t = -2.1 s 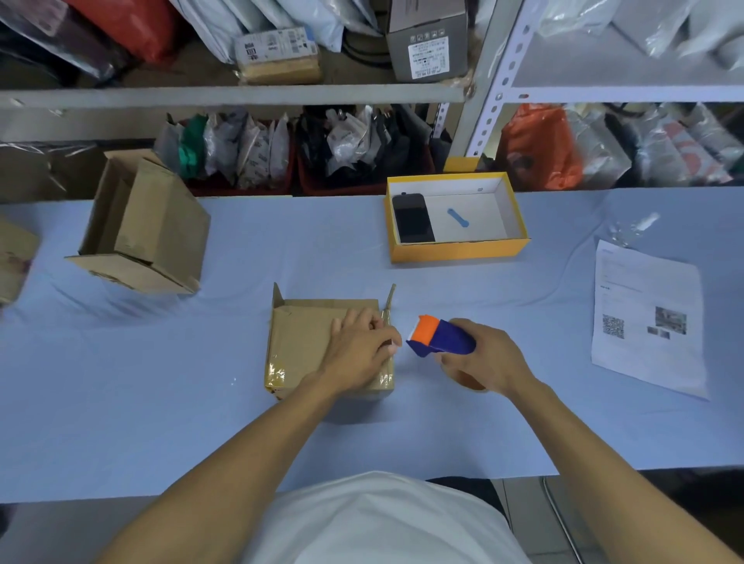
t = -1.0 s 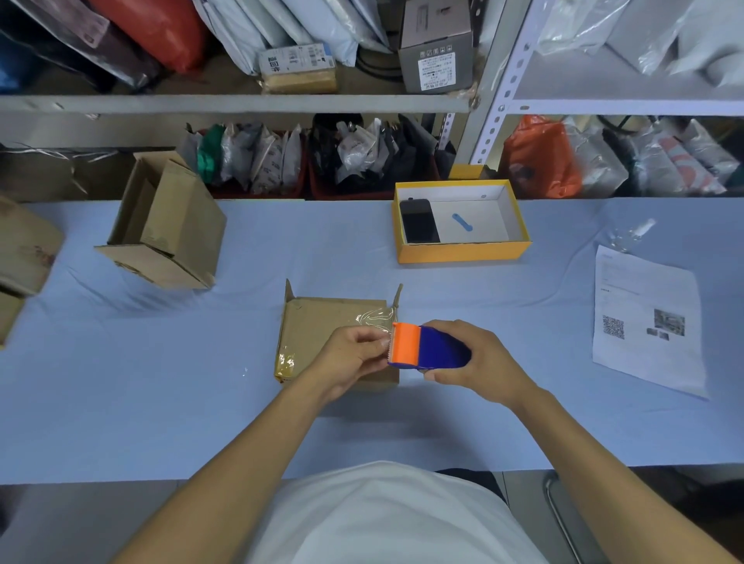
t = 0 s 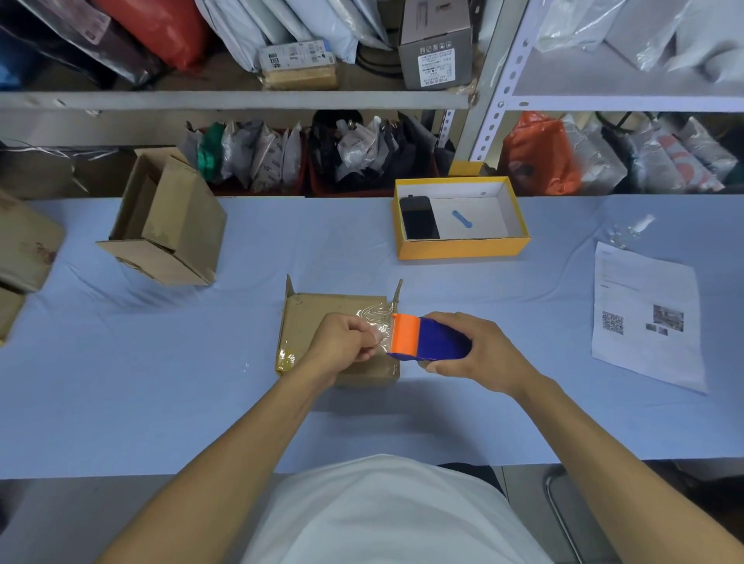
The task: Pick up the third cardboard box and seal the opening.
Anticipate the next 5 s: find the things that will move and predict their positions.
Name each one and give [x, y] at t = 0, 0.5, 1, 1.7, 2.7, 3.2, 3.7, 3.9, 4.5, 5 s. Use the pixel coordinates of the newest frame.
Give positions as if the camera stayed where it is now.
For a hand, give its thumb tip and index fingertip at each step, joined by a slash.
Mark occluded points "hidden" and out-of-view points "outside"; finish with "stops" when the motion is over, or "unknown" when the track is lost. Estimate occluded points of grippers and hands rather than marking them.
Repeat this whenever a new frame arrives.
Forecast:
small cardboard box with yellow corner: [337, 338] [337, 338] [338, 338] [339, 336] [338, 335] [322, 339] [389, 367] [399, 371] stops
orange and blue tape dispenser: [430, 338] [439, 348] [445, 349] [455, 355] [452, 329] [475, 370] stops
left hand: [377, 338]/[379, 341] [362, 342]/[347, 338] [372, 336]/[376, 337] [391, 353]/[393, 347] [408, 370]/[401, 369] [379, 387]/[353, 347] [376, 377]/[356, 356] [379, 385]/[372, 365] [376, 373]/[382, 355] [378, 375]/[387, 356]
right hand: [422, 367]/[423, 315] [441, 372]/[436, 329] [442, 375]/[441, 331] [459, 378]/[452, 339] [456, 351]/[466, 312] [375, 348]/[361, 308] [391, 364]/[378, 344] [398, 368]/[390, 357] [396, 364]/[386, 362] [393, 364]/[389, 362]

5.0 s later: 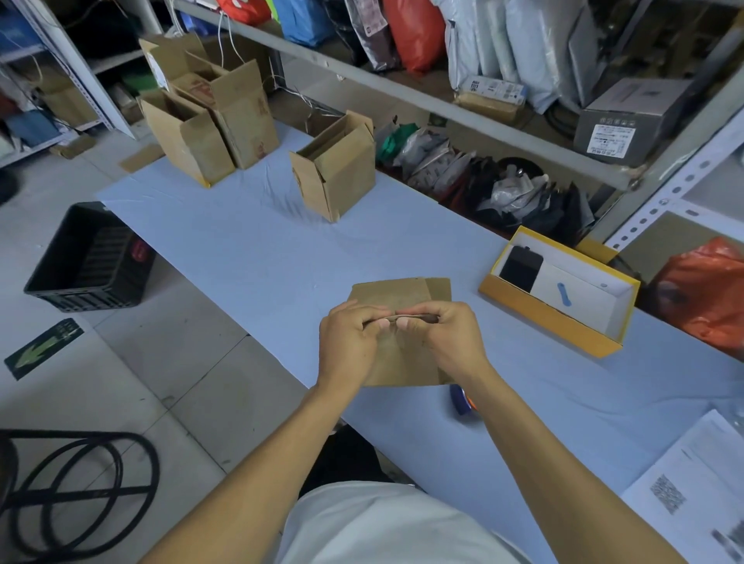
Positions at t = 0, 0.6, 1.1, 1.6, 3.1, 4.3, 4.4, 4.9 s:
small cardboard box with yellow corner: [401, 331] [404, 319] [385, 311] [409, 314] [396, 316] stops
orange and blue tape dispenser: [463, 398] [463, 398] [463, 398] [463, 398] [479, 335] [489, 360] [491, 361] [480, 359]
left hand: [384, 320]/[399, 311] [368, 311]/[373, 299] [405, 337]/[358, 271] [358, 313]/[361, 273] [453, 310]/[455, 312] [430, 303]/[416, 311] [429, 308]/[415, 315] [441, 331]/[441, 335]
right hand: [399, 321]/[396, 315] [403, 325]/[430, 288] [419, 335]/[398, 312] [426, 339]/[463, 304] [456, 341]/[485, 323] [472, 373]/[496, 348] [474, 374]/[498, 349] [469, 373]/[489, 348]

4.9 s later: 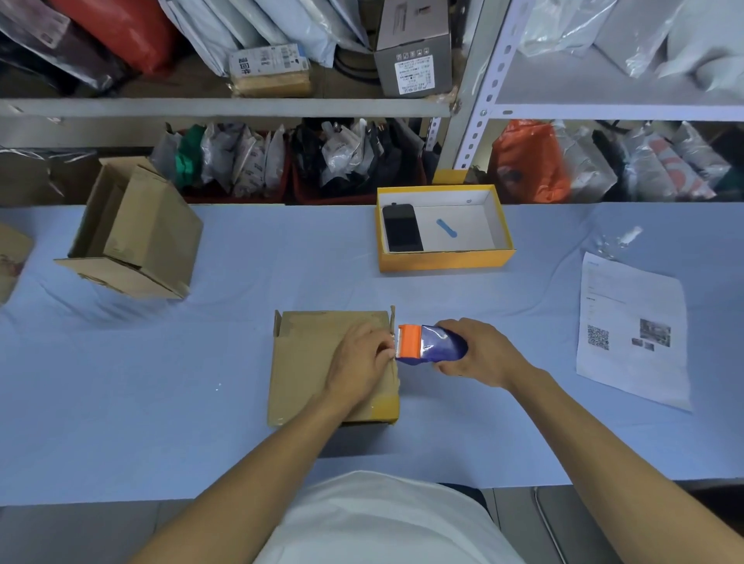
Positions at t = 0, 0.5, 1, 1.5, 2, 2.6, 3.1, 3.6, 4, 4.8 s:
orange and blue tape dispenser: [431, 344] [439, 351] [447, 345] [453, 361] [449, 371] [445, 373] [445, 373] [444, 388] [446, 387] [441, 393]
left hand: [387, 351]/[389, 354] [391, 354]/[388, 352] [398, 356]/[405, 353] [404, 369]/[399, 367] [397, 369]/[401, 356] [394, 350]/[404, 358] [382, 354]/[379, 364] [366, 370]/[355, 379] [384, 387]/[394, 383] [404, 385]/[397, 389]
right hand: [434, 369]/[433, 331] [446, 374]/[437, 345] [447, 370]/[452, 345] [447, 383]/[456, 347] [440, 389]/[452, 353] [435, 390]/[444, 347] [436, 396]/[440, 349] [441, 414]/[440, 370] [445, 411]/[440, 370] [434, 404]/[440, 384]

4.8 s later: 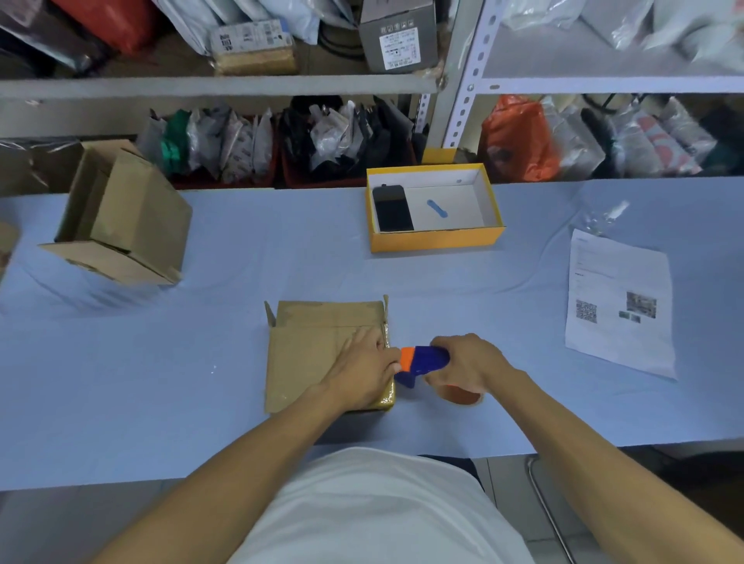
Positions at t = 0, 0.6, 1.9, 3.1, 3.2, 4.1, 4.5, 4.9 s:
small cardboard box with yellow corner: [330, 356] [332, 360] [333, 364] [327, 367] [325, 370] [306, 434] [320, 423] [311, 402]
orange and blue tape dispenser: [432, 365] [435, 338] [441, 384] [425, 357] [442, 400] stops
left hand: [396, 359]/[390, 364] [375, 324]/[389, 330] [383, 384]/[386, 380] [387, 406]/[389, 378] [379, 420]/[382, 389] [273, 443]/[259, 426] [266, 411]/[264, 394] [269, 392]/[260, 372]
right hand: [427, 378]/[432, 359] [424, 365]/[432, 321] [447, 407]/[441, 367] [421, 364]/[427, 332] [403, 351]/[405, 315] [312, 393]/[304, 400] [309, 396]/[304, 379] [302, 378]/[279, 363]

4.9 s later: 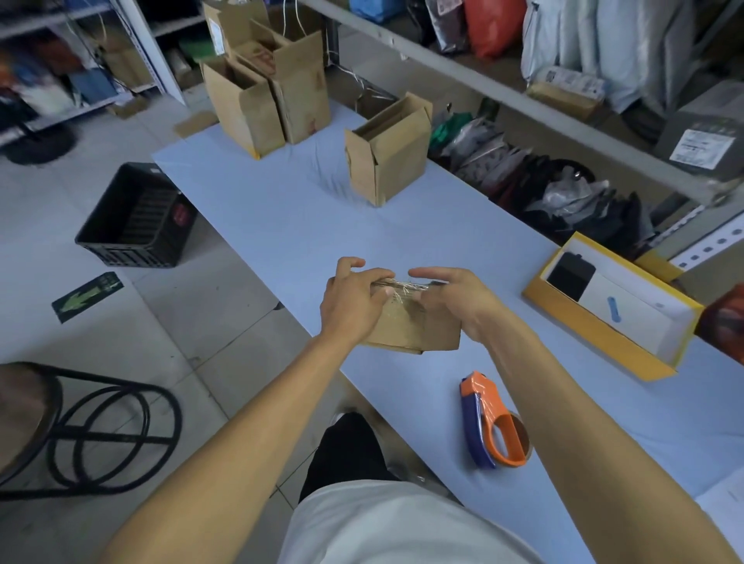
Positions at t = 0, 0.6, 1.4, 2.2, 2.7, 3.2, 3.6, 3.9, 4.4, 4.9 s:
small cardboard box with yellow corner: [407, 315] [403, 320] [405, 317] [394, 318] [398, 310] [416, 274] [424, 256] [412, 247] [340, 189] [236, 115]
left hand: [388, 288]/[393, 274] [396, 290]/[400, 281] [395, 290]/[397, 286] [375, 309]/[379, 277] [376, 270]/[376, 265] [425, 310]/[417, 284] [388, 235]/[361, 191] [372, 256]/[358, 206] [290, 194]/[263, 150] [181, 96]/[199, 88]
right hand: [414, 298]/[409, 278] [429, 293]/[418, 294] [393, 291]/[394, 291] [398, 292]/[397, 287] [395, 276]/[419, 274] [422, 286]/[474, 263] [448, 299]/[488, 247] [446, 277]/[451, 255] [350, 223]/[379, 186] [207, 100]/[235, 104]

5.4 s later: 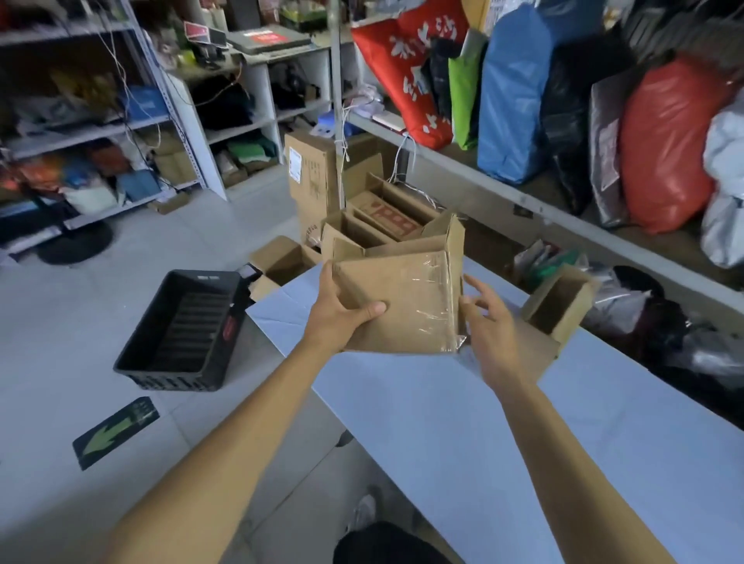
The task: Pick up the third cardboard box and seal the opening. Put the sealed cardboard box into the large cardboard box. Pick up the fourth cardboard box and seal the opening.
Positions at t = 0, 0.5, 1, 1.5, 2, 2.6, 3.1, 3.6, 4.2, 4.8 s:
small cardboard box with yellow corner: [395, 293] [446, 291] [497, 309] [522, 329] [499, 305] [485, 292] [476, 292] stops
small plain cardboard box: [552, 316] [552, 316] [552, 316] [552, 316] [552, 316] [566, 300] [576, 314] [639, 438] outside outside
left hand: [388, 305]/[340, 260] [398, 273]/[386, 226] [442, 276]/[442, 236] [461, 295]/[473, 261] [459, 297]/[464, 255] [486, 320]/[517, 276] [554, 349]/[585, 321] [641, 482]/[658, 440] outside outside
right hand: [464, 292]/[459, 271] [457, 281]/[479, 270] [490, 295]/[529, 296] [512, 317]/[549, 321] [497, 300]/[521, 306] [521, 320]/[564, 300] [586, 368]/[588, 352] [642, 486]/[656, 482] outside outside

